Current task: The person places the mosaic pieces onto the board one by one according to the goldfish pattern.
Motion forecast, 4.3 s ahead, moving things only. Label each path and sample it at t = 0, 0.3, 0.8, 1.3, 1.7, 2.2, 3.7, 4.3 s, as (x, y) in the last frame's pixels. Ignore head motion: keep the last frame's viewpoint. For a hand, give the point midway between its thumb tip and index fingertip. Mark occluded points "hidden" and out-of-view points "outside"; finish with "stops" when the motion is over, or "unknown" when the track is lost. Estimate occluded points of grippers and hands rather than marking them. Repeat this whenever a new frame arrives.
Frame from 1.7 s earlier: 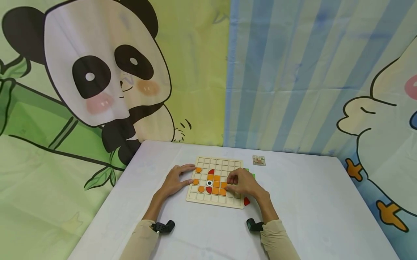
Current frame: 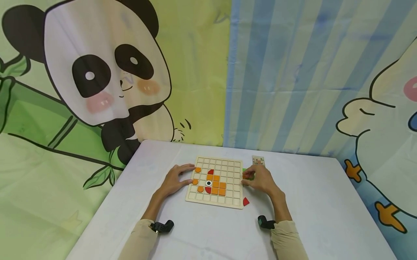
orange square tile: hidden (246, 176) (245, 176) (245, 176) (248, 180) (251, 184) (248, 183) (244, 182)
right hand: (241, 180) (245, 178) (247, 178) (246, 178) (250, 181) (252, 187) (249, 186) (245, 186)

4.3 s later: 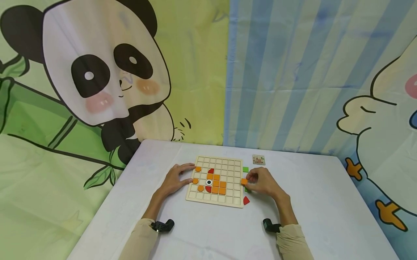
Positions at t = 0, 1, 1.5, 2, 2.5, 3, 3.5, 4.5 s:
orange square tile: (244, 181) (233, 179) (229, 178) (225, 178) stops
right hand: (245, 185) (234, 182) (230, 181) (226, 181) (225, 180) (223, 180) (230, 182) (249, 204)

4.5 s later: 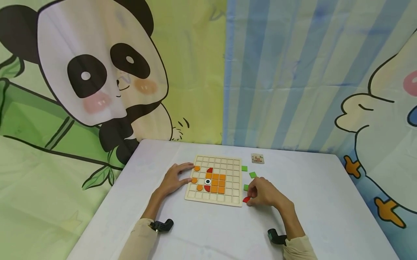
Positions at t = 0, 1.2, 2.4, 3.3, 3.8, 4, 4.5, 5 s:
red quarter-circle tile: (246, 200) (250, 200) (237, 191) (231, 192) stops
right hand: (248, 203) (248, 201) (235, 194) (230, 192) (229, 193) stops

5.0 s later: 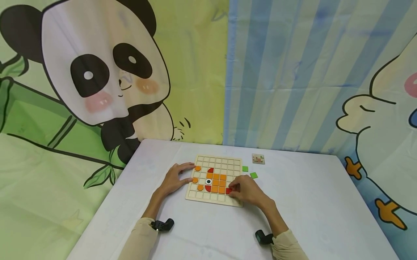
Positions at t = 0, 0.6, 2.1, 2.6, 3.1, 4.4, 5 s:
green square tile: (254, 175) hidden (254, 176) (248, 174) (244, 174) (237, 173) (237, 173)
right hand: (227, 193) (241, 186) (254, 177) (248, 176) (244, 175) (239, 177) (249, 191)

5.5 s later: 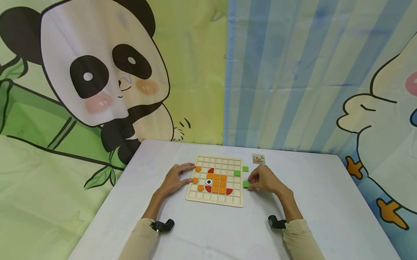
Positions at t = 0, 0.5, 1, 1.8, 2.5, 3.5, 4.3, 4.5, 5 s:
green square tile: (246, 184) (239, 175) (234, 173) (231, 172) stops
green square tile: (246, 169) hidden hidden hidden (246, 169) (247, 169) (234, 166) stops
right hand: (247, 187) (239, 179) (234, 176) (230, 174) (245, 169) (247, 170) (235, 168) stops

